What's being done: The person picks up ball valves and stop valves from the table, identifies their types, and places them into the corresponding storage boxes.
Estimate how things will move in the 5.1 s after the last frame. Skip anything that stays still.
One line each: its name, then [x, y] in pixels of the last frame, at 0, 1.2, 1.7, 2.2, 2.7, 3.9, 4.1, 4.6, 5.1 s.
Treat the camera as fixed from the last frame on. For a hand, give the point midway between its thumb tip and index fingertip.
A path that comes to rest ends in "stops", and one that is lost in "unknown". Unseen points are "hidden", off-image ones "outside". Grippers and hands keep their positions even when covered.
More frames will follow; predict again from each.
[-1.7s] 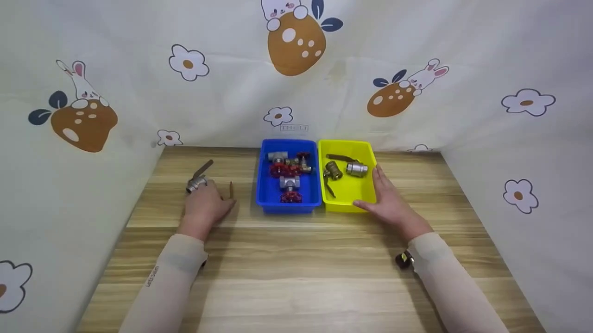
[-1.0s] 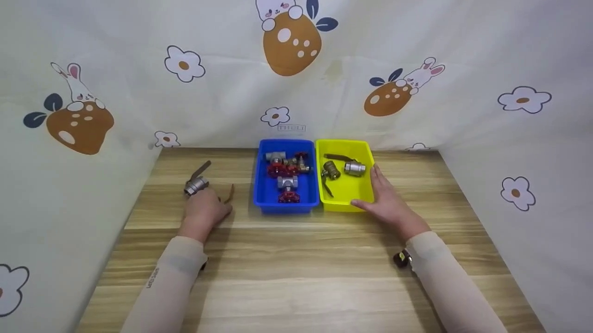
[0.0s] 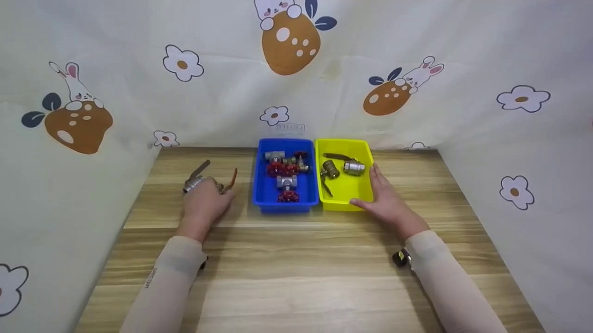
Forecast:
brass ball valve with orange lever: [221, 189] [274, 170] [291, 168] [303, 167] [314, 165] [335, 158] [338, 158] [344, 163] [345, 169]
left hand: [221, 196] [272, 173] [291, 171] [303, 168] [313, 167] [335, 167] [338, 167] [342, 175] [343, 181]

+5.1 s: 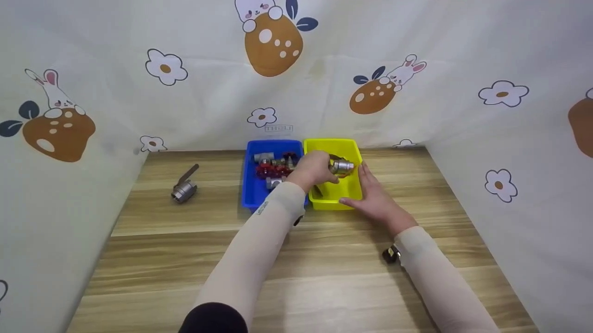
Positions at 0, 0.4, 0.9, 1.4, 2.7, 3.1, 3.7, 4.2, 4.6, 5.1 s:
brass ball valve with orange lever: [334, 168] [334, 182] [332, 188] stops
left hand: [332, 180] [331, 187] [331, 188] [330, 187] [283, 166] [244, 162] [197, 169] [188, 176] [184, 186] [184, 191]

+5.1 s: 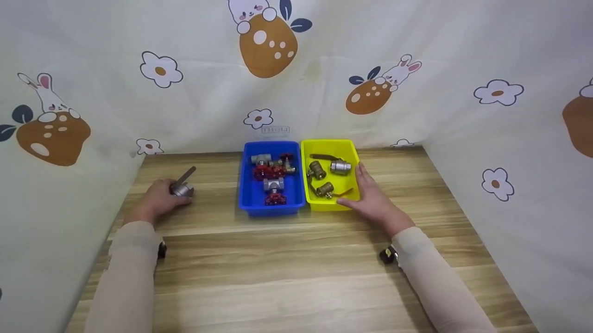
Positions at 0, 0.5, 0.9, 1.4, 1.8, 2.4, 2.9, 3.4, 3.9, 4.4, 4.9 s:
silver ball valve with dark lever: [182, 188] [182, 188] [183, 188] [184, 188] [184, 184] [193, 177] [205, 173] [215, 172] [230, 168] [252, 167] [269, 167]
left hand: [181, 194] [181, 194] [183, 196] [185, 196] [184, 191] [194, 183] [207, 178] [217, 177] [231, 173] [252, 171] [269, 172]

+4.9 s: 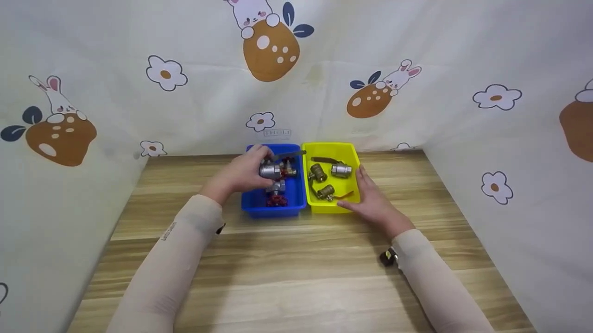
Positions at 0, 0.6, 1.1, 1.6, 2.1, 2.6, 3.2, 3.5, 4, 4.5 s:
silver ball valve with dark lever: [271, 169] [290, 167] [307, 165] [320, 164] [327, 165] [328, 168] [330, 171] [332, 172] [335, 175] [333, 179]
left hand: [271, 174] [291, 172] [307, 169] [319, 170] [324, 167] [323, 174] [323, 180] stops

